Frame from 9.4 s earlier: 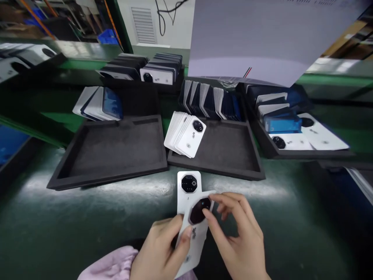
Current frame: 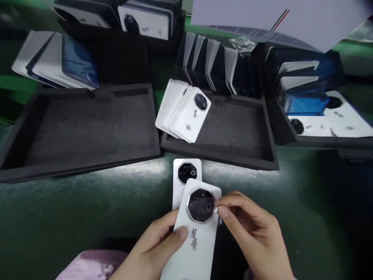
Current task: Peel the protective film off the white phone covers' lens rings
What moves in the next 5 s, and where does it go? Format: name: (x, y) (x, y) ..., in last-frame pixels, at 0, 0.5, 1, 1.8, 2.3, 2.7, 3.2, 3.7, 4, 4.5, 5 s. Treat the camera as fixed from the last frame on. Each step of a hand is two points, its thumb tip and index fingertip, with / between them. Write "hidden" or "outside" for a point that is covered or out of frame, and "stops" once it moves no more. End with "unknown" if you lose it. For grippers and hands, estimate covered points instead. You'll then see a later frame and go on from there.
white phone back cover: (194, 237) (194, 236) (190, 231) (191, 230) (198, 237) (193, 230) (190, 225) (193, 231) stops
clear protective lens film: (203, 205) (205, 206) (212, 203) (200, 199) (214, 208) (219, 214) (204, 198) (199, 207) (199, 201) stops
left hand: (192, 222)/(202, 206) (193, 219)/(202, 204) (191, 214)/(199, 204) (190, 218)/(198, 206) (191, 217)/(202, 213) (188, 215)/(199, 212) (188, 214)/(197, 210) (188, 215)/(198, 213) (190, 217)/(200, 211) (185, 219)/(193, 210) (189, 219)/(199, 213)
right hand: (218, 207)/(215, 211) (218, 202)/(216, 205) (224, 200)/(223, 200) (215, 199)/(214, 199) (230, 207)/(233, 217) (222, 206)/(225, 201) (215, 200)/(215, 199) (213, 203)/(216, 209) (213, 203)/(215, 207) stops

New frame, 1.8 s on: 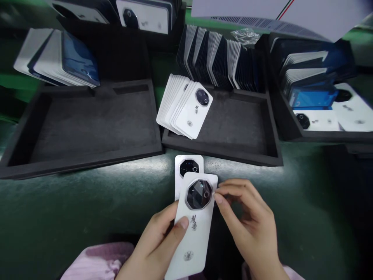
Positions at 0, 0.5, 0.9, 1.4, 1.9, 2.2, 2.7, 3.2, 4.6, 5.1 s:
white phone back cover: (193, 225) (200, 231) (195, 225) (193, 220) (195, 226) (195, 226) (196, 227) (195, 227) (192, 224) (193, 152)
clear protective lens film: (202, 194) (216, 203) (221, 209) (206, 194) (201, 202) (202, 196) (203, 194) (204, 196) (192, 189) hidden
left hand: (193, 213)/(200, 202) (193, 212)/(204, 208) (190, 210)/(202, 208) (190, 209)/(199, 206) (190, 211)/(200, 208) (192, 212)/(202, 207) (188, 214)/(196, 206) (191, 215)/(201, 209) (177, 226)/(198, 198) (180, 228)/(207, 219)
right hand: (217, 195)/(216, 195) (232, 202)/(235, 212) (225, 201)/(228, 196) (217, 196)/(217, 195) (215, 198)/(218, 205) (216, 199)/(217, 203) (217, 197)/(218, 200) (217, 197)/(218, 202) (182, 230)/(203, 167) unknown

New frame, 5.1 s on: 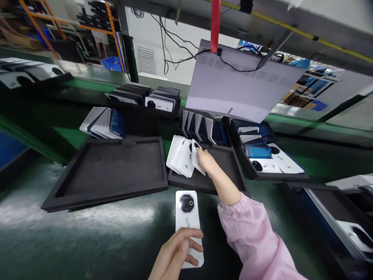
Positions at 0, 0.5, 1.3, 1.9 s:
white phone back cover: (191, 184) (190, 159) stops
white phone back cover: (189, 224) (187, 227) (190, 226) (190, 239)
left hand: (186, 234)/(203, 235) (177, 224)/(184, 217) (180, 225)/(177, 204) (187, 227)/(191, 243)

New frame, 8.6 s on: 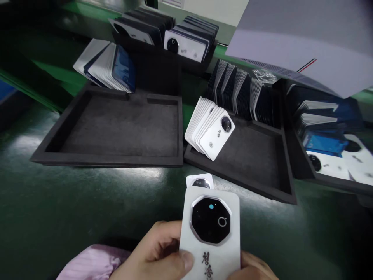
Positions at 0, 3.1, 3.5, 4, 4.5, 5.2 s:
white phone back cover: hidden (209, 254) (210, 255) (208, 263) (207, 261) (207, 243)
clear protective lens film: hidden hidden (268, 253) (271, 255) (269, 254) (252, 235)

